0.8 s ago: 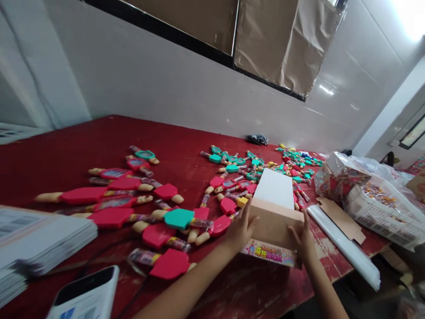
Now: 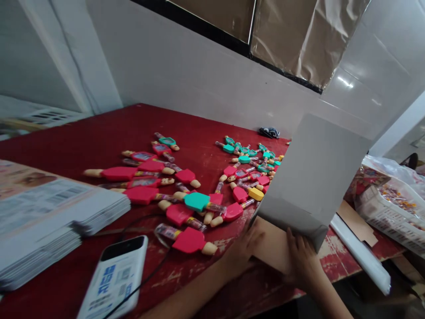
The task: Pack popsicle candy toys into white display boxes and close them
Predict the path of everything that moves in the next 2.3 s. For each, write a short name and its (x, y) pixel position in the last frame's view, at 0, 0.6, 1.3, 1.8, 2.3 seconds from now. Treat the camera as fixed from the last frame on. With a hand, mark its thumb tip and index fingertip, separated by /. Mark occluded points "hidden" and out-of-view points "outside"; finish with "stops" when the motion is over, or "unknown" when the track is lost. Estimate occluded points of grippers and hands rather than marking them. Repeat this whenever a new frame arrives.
white display box: (307, 195) (307, 196) (308, 204) (310, 209) (306, 203)
brown cardboard insert: (274, 246) (273, 244) (280, 219) (276, 217) (271, 228)
left hand: (258, 258)/(264, 233) (259, 264)/(264, 234) (275, 239)/(280, 219) (273, 232)/(274, 220) unknown
right hand: (291, 271)/(287, 232) (284, 270)/(278, 240) (285, 227)/(284, 226) (290, 215)/(293, 217) (277, 252)/(275, 229)

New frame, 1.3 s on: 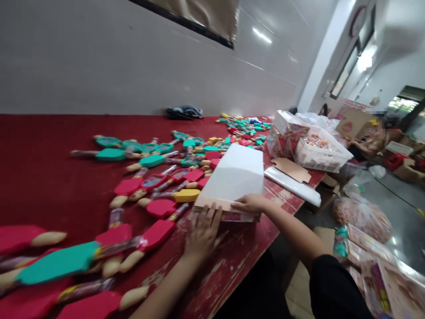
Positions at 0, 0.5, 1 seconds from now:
white display box: (232, 183) (241, 185) (238, 181)
brown cardboard insert: (222, 206) (219, 206) (219, 218)
right hand: (231, 211)/(232, 209) (234, 196)/(239, 196) (233, 235)/(224, 216)

